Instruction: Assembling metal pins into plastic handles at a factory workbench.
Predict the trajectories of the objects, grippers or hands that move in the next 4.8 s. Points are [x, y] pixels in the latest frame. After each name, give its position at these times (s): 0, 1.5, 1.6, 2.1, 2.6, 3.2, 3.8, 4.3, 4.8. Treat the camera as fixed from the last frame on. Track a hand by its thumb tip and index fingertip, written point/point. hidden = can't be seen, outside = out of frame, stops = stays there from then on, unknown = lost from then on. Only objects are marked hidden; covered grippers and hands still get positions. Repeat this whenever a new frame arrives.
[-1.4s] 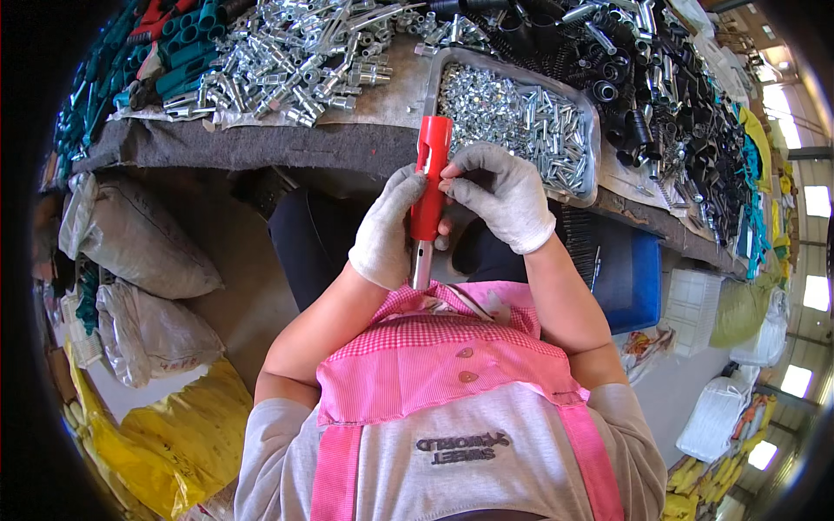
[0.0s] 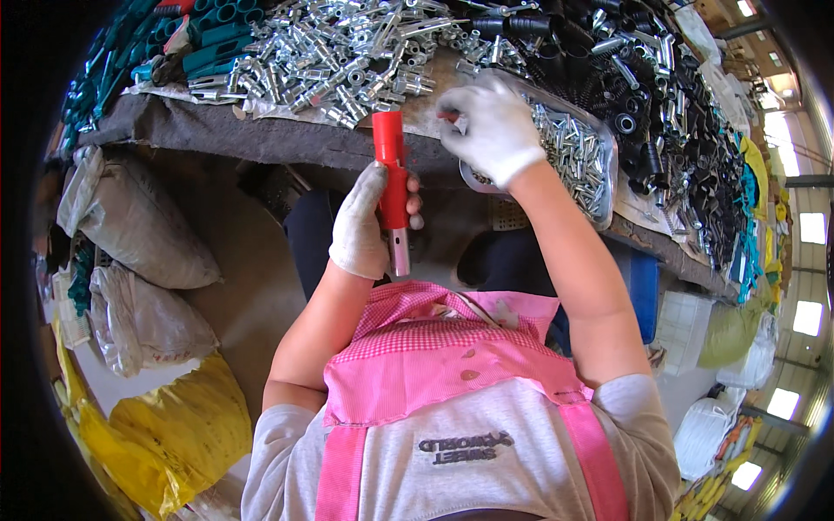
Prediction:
red plastic tube with metal barrel: [391, 176] [536, 206] [546, 183] [498, 213] [560, 232] [483, 210] [459, 206] [451, 209] [441, 209]
smooth black sleeve: hidden hidden hidden hidden [627, 234] [504, 190] [479, 181] [472, 181] [463, 181]
left hand: [374, 164]/[391, 158] [573, 230]/[561, 205] [563, 186]/[564, 178] [498, 206]/[499, 209] [547, 251]/[545, 220] [505, 221]/[489, 189] [489, 212]/[471, 189] [487, 216]/[463, 187] [478, 213]/[457, 187]
right hand: [448, 125]/[449, 108] [496, 273]/[502, 236] [521, 262]/[541, 221] [695, 202]/[695, 190] [622, 250]/[634, 218] [590, 96]/[575, 80] [603, 88]/[599, 80] [611, 83]/[613, 73] [609, 93]/[605, 83]

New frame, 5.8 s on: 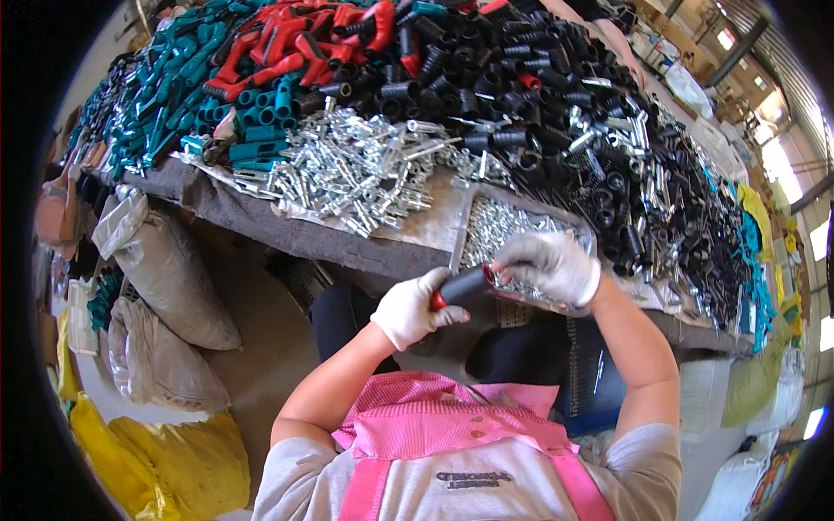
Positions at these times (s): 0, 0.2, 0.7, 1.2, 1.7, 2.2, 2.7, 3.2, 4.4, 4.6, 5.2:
red plastic tube with metal barrel: [438, 300] [429, 289] [384, 242] [401, 250] [418, 372] [425, 410] [428, 411] [419, 397] [410, 419] [411, 397] [368, 383]
smooth black sleeve: [464, 285] [455, 274] [392, 214] [421, 231] [447, 366] [453, 409] [453, 412] [447, 397] [445, 418] [438, 399] [393, 374]
coil spring: hidden hidden [396, 164] [449, 196] [490, 352] [481, 403] hidden hidden hidden hidden hidden
red pistol-grip handle: [409, 47] [409, 47] [452, 76] [526, 140] [521, 360] [525, 392] [513, 378] [507, 395] [513, 387] [506, 386] [457, 352]
left hand: [469, 318]/[450, 281] [461, 306]/[447, 262] [403, 233]/[402, 222] [433, 257]/[423, 224] [443, 393]/[455, 364] [444, 433]/[457, 417] [441, 436]/[458, 425] [436, 412]/[438, 387] [423, 440]/[433, 434] [430, 426]/[442, 403] [395, 403]/[400, 382]
right hand: [510, 268]/[501, 266] [482, 263]/[474, 251] [411, 65]/[406, 63] [514, 162]/[508, 142] [528, 382]/[517, 351] [531, 408]/[517, 386] [514, 399]/[505, 397] [504, 412]/[499, 398] [514, 402]/[499, 404] [506, 385]/[498, 374] [465, 369]/[446, 342]

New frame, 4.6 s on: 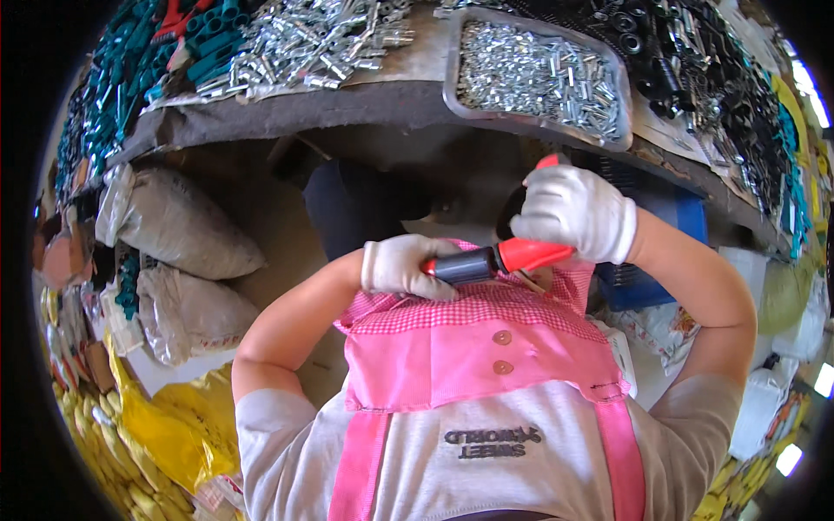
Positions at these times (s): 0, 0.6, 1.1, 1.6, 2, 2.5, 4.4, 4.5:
red plastic tube with metal barrel: [429, 267] [373, 256] [394, 290] [404, 250] [420, 273] [434, 296] [427, 193] [419, 194]
smooth black sleeve: [461, 267] [401, 240] [428, 284] [439, 233] [453, 266] [467, 292] [455, 173] [447, 177]
red pistol-grip handle: [541, 241] [473, 192] [495, 207] [531, 232] [536, 243] [544, 276] [529, 141] [530, 149]
left hand: [454, 301]/[467, 272] [406, 276]/[411, 249] [415, 323]/[419, 312] [421, 254]/[416, 217] [447, 307]/[459, 281] [451, 331]/[460, 323] [447, 205]/[443, 175] [435, 200]/[434, 169]
right hand: [542, 243]/[530, 226] [485, 219]/[456, 186] [504, 239]/[471, 250] [517, 222]/[498, 238] [547, 247]/[525, 231] [553, 263]/[544, 250] [581, 139]/[591, 66] [563, 149]/[572, 78]

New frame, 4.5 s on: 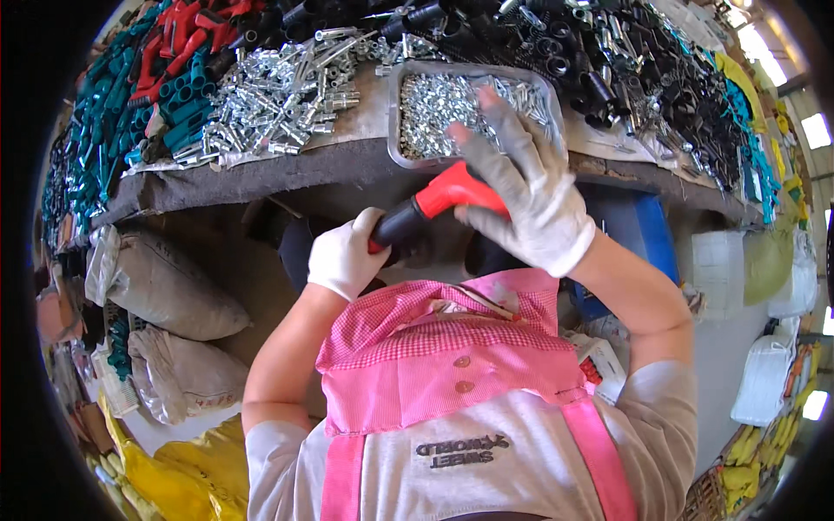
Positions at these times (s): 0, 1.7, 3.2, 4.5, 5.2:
red plastic tube with metal barrel: [374, 245] [395, 198] [430, 257] [427, 241] [428, 245]
red pistol-grip handle: [460, 188] [330, 222] [348, 278] [322, 267] [424, 269]
shiny metal tube: hidden [435, 152] [453, 248] [445, 230] [504, 187]
ribbed black grip: hidden hidden [483, 232] [475, 217] [473, 214]
left hand: [389, 248]/[383, 220] [405, 202]/[410, 176] [451, 263]/[456, 255] [451, 244]/[444, 224] [448, 246]/[453, 246]
right hand: [482, 183]/[477, 119] [443, 127]/[441, 128] [502, 217]/[478, 176] [496, 180]/[484, 167] [459, 212]/[463, 191]

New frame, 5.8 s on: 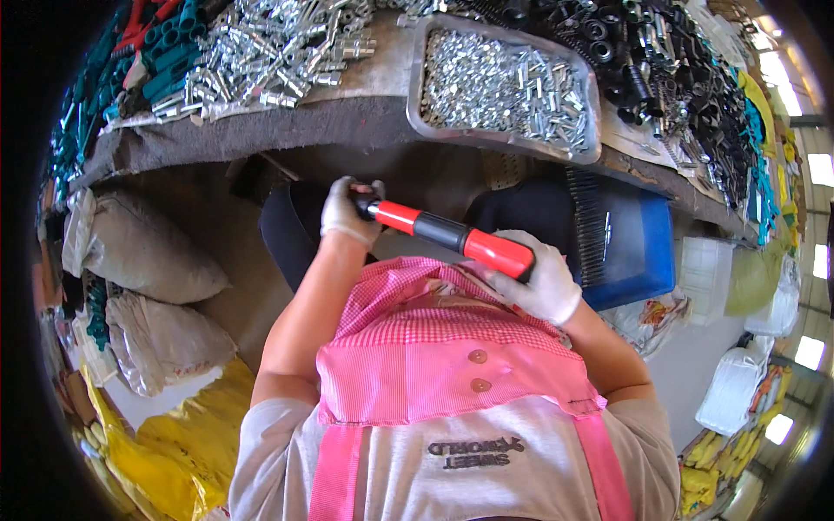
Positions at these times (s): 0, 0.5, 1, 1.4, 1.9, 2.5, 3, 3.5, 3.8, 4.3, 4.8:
smooth black sleeve: [439, 231] [441, 248] hidden hidden hidden hidden hidden hidden hidden hidden hidden
red pistol-grip handle: [499, 254] [449, 260] [434, 250] [413, 228] [406, 222] hidden hidden hidden hidden hidden hidden
left hand: [356, 177]/[358, 184] [428, 225]/[434, 232] [422, 218]/[423, 222] [416, 213]/[417, 212] [415, 224]/[414, 219] [431, 189]/[425, 199] [424, 188]/[419, 197] [419, 193]/[414, 201] [417, 189]/[413, 200] [418, 194]/[412, 203] [420, 186]/[414, 194]
right hand: [483, 281]/[491, 240] [455, 272]/[460, 250] [442, 261]/[448, 240] [418, 233]/[427, 223] [410, 232]/[417, 217] [437, 231]/[440, 233] [436, 238]/[439, 234] [432, 230]/[435, 230] [433, 228]/[434, 227] [429, 234]/[430, 233] [424, 231]/[430, 228]

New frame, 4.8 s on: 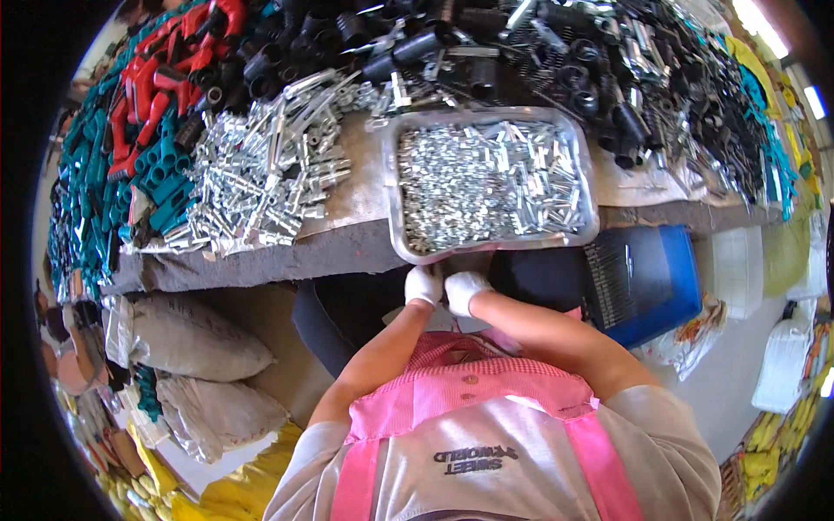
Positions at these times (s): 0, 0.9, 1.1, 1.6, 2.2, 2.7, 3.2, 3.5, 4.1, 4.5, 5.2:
red plastic tube with metal barrel: hidden hidden [593, 434] [590, 427] [587, 419] [587, 419] hidden hidden hidden hidden hidden
smooth black sleeve: hidden [629, 403] [600, 420] [599, 415] [598, 409] [598, 409] hidden hidden hidden hidden hidden
red pistol-grip handle: hidden [666, 403] [629, 408] [612, 392] [614, 393] [614, 393] hidden hidden hidden hidden hidden
left hand: [438, 260]/[433, 266] [285, 217]/[304, 195] [288, 200]/[299, 175] unknown
right hand: [448, 303]/[453, 298] [630, 402]/[638, 404] [601, 417]/[609, 421] [599, 394]/[605, 397] [594, 379]/[603, 388] [592, 368]/[602, 386] [642, 379]/[647, 375] [636, 291]/[640, 284] [453, 56]/[446, 48] [450, 57]/[429, 38] [585, 114]/[583, 91]

